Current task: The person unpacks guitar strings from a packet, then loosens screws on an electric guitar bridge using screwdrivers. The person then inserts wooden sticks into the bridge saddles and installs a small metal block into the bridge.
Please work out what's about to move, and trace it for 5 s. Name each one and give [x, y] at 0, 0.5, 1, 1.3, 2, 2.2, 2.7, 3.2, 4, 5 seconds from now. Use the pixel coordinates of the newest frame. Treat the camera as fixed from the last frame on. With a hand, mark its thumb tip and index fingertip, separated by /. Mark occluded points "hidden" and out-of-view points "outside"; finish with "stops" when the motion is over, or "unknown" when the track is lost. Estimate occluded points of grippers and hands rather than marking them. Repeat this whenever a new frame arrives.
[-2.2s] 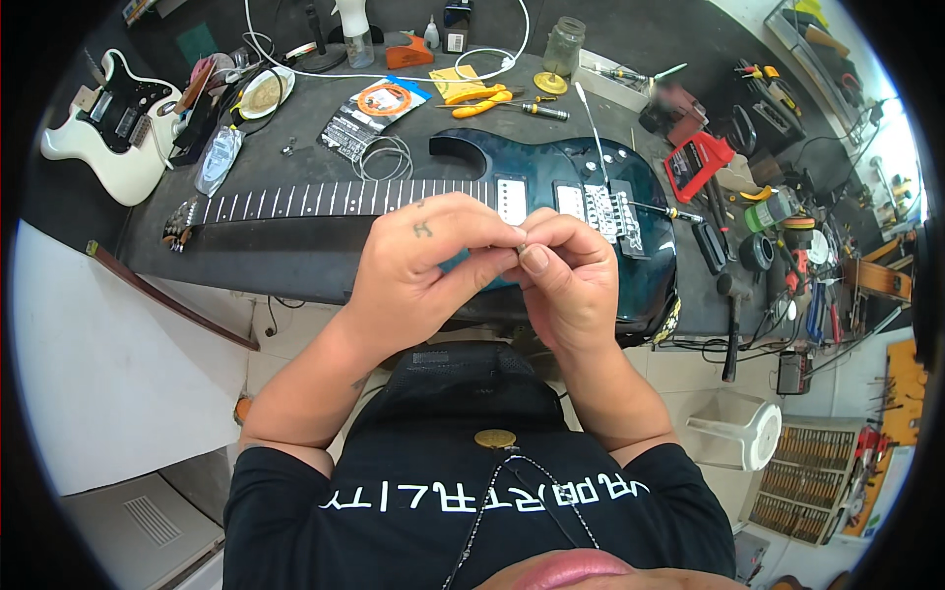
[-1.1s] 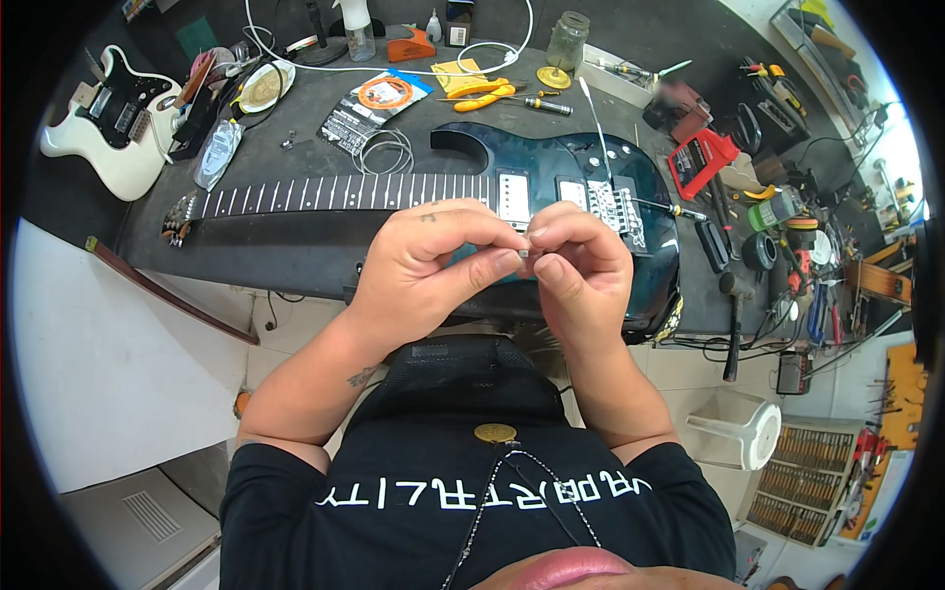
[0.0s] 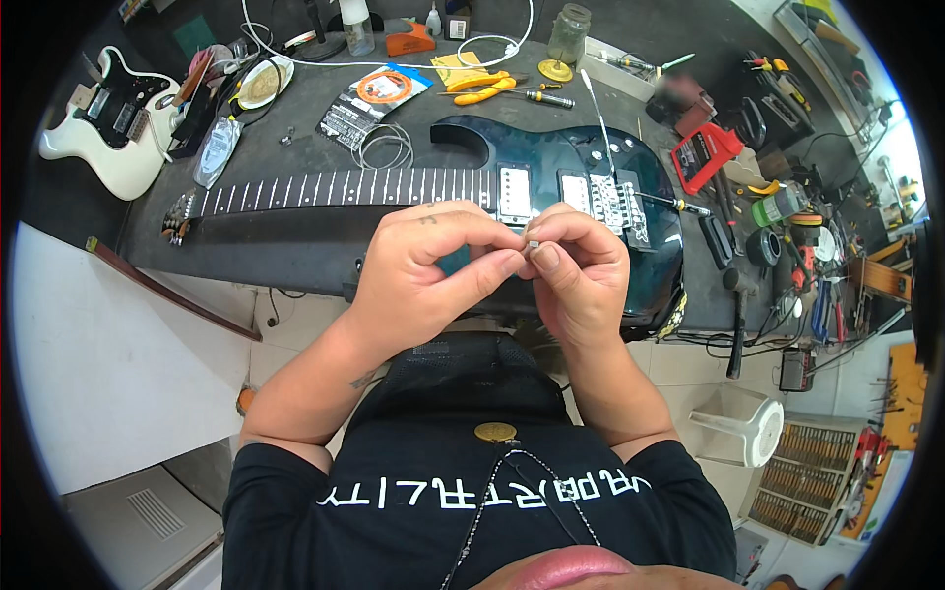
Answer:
small metal block: [532, 246] [530, 245] [528, 254] [531, 259] [533, 266] [549, 252] [526, 255] [520, 258] stops
left hand: [509, 264]/[517, 249] [508, 259]/[512, 237] [510, 262]/[520, 241] [517, 268]/[522, 251] [518, 273]/[517, 263] [520, 281]/[524, 266] [507, 270]/[511, 253] [509, 268]/[510, 256] [508, 258]/[522, 251] [499, 251]/[516, 245]

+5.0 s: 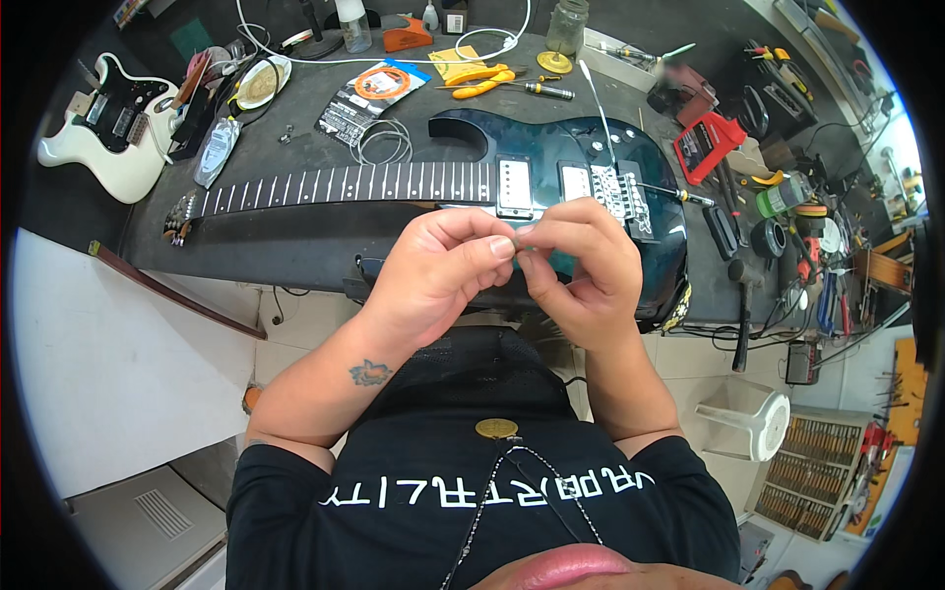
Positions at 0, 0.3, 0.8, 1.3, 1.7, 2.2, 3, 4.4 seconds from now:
small metal block: [518, 246] [521, 248] [531, 258] [532, 262] [529, 263] [520, 258] [617, 172] [617, 176]
left hand: [498, 243]/[515, 237] [504, 253]/[517, 242] [513, 276]/[519, 262] [514, 279]/[520, 266] [515, 279]/[520, 263] [507, 263]/[519, 255] [490, 267]/[495, 249] [351, 252]/[355, 246]
right hand: [527, 250]/[530, 234] [529, 253]/[531, 238] [529, 264]/[535, 243] [530, 269]/[536, 247] [528, 269]/[536, 246] [525, 266]/[534, 249] [621, 193]/[623, 180] [627, 180]/[626, 174]

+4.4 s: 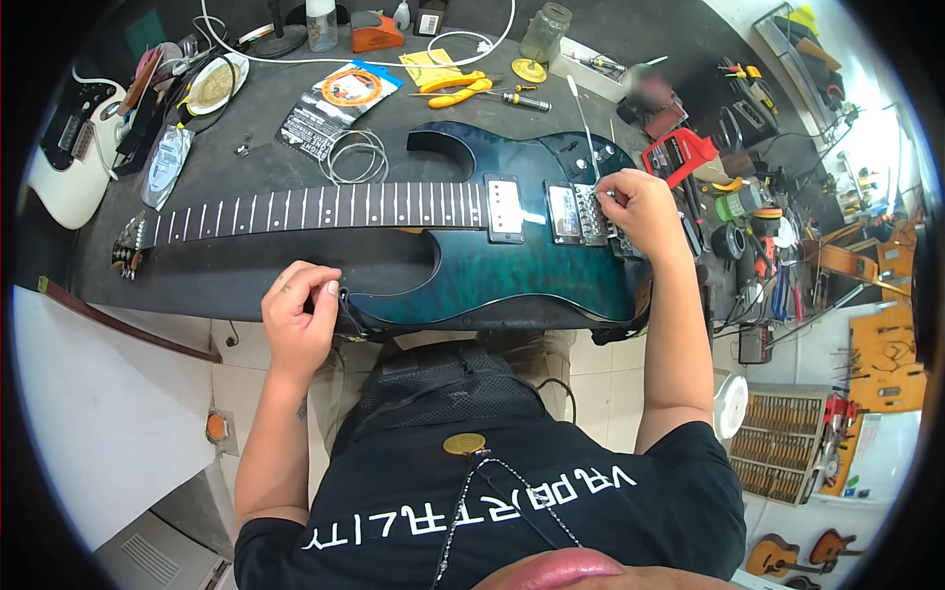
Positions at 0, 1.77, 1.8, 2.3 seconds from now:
right hand: [606, 197]/[605, 191] [800, 537]/[787, 560] [798, 538]/[785, 560] [731, 217]/[729, 213]

